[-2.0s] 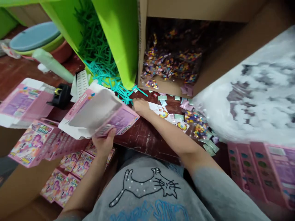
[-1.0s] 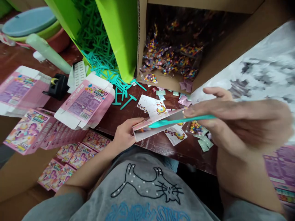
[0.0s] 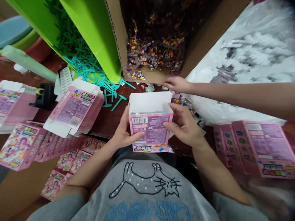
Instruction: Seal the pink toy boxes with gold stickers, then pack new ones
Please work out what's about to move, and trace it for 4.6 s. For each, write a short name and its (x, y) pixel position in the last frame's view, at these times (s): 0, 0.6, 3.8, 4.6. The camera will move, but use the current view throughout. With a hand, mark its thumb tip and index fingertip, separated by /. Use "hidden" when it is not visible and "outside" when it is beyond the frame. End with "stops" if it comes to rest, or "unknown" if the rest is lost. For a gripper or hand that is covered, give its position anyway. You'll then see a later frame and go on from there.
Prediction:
pink toy box: (150, 126) (152, 140) (279, 149) (279, 149)
pink toy box: (74, 108) (74, 108) (63, 103) (146, 124)
left hand: (143, 135)/(129, 110) (141, 125)/(140, 118) (65, 121)/(56, 106) (142, 125)/(134, 103)

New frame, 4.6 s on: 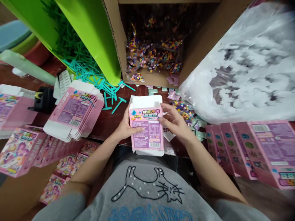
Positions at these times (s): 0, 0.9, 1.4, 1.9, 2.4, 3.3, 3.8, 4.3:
pink toy box: (147, 127) (150, 128) (131, 120) (127, 128) (129, 124) (131, 127) stops
clear bag of colorful beads: hidden hidden hidden (167, 70) (194, 83) (256, 115) (221, 91) (170, 98)
left hand: (143, 129)/(134, 106) (144, 113)/(142, 110) (116, 107)/(114, 109) (116, 118)/(113, 114) (126, 120)/(120, 110) (162, 103)/(164, 99) (150, 108)/(156, 100) (144, 95)/(148, 94)
right hand: (160, 119)/(160, 106) (159, 110)/(160, 114) (139, 62)/(137, 57) (165, 72)/(171, 58) (159, 77)/(173, 70) (249, 115)/(239, 111) (217, 81)/(229, 85) (167, 103)/(167, 99)

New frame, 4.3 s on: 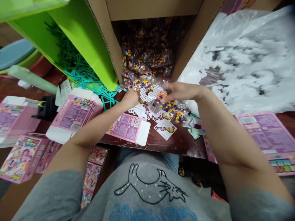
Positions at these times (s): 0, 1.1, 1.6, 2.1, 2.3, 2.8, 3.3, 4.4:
pink toy box: (129, 128) (135, 128) (127, 126) (122, 148) (119, 143) (126, 119) (141, 118) (153, 126)
teal T-shaped plastic tool: (116, 106) (116, 106) (116, 106) (111, 115) (112, 116) (125, 114) (159, 109) (170, 116)
clear bag of colorful beads: (162, 98) (162, 132) (136, 120) hidden hidden hidden hidden hidden
left hand: (140, 98)/(143, 97) (126, 141)/(132, 117) (136, 139)/(113, 122) (106, 166)/(104, 132) (106, 148)/(106, 144) (120, 130)/(116, 124) (138, 132)/(132, 117) (146, 139)/(131, 112)
right hand: (159, 103)/(160, 100) (150, 128)/(151, 124) (128, 115)/(128, 115) (113, 111)/(111, 111) (113, 114)/(112, 114) (167, 98)/(164, 96) (156, 106)/(150, 99) (163, 125)/(163, 104)

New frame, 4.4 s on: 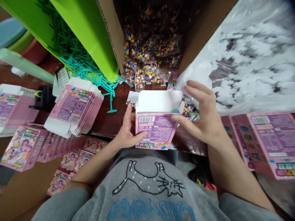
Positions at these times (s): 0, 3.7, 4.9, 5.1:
pink toy box: (156, 123) (261, 139) stops
pink toy box: (72, 109) (152, 128) (129, 132) (131, 129)
left hand: (147, 136)/(132, 106) (149, 103)/(147, 103) (109, 121)/(106, 122) (113, 114)/(113, 113)
right hand: (167, 122)/(169, 99) (170, 109)/(166, 103) unknown

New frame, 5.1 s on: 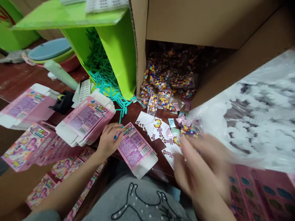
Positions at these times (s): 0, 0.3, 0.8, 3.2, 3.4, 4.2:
pink toy box: (135, 149) (137, 150) (136, 150) (151, 142) (150, 137) (162, 159)
white pattern card with bead bag: (157, 126) (158, 123) (163, 113) (241, 137) (246, 141) (194, 151)
left hand: (122, 131)/(123, 130) (153, 108)/(147, 101) (126, 155)/(144, 135) (158, 136)/(154, 129) (156, 135)/(150, 125) (164, 160)/(162, 138)
right hand: (165, 131)/(164, 127) (158, 126)/(163, 120) (167, 113)/(166, 116) (237, 116)/(242, 119) (231, 119)/(238, 122) (179, 154)/(179, 142)

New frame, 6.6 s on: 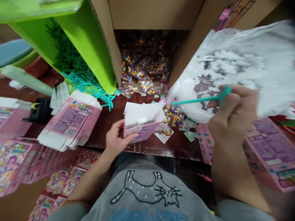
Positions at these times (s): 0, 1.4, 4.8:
pink toy box: (143, 123) (156, 129) (264, 143)
pink toy box: (70, 120) (70, 120) (157, 137)
teal T-shaped plastic tool: (205, 99) (170, 119) hidden
left hand: (135, 133)/(124, 121) (149, 143)/(138, 125) (155, 138)/(154, 122)
right hand: (219, 96)/(205, 96) (165, 118)/(162, 112) (158, 128)/(156, 114)

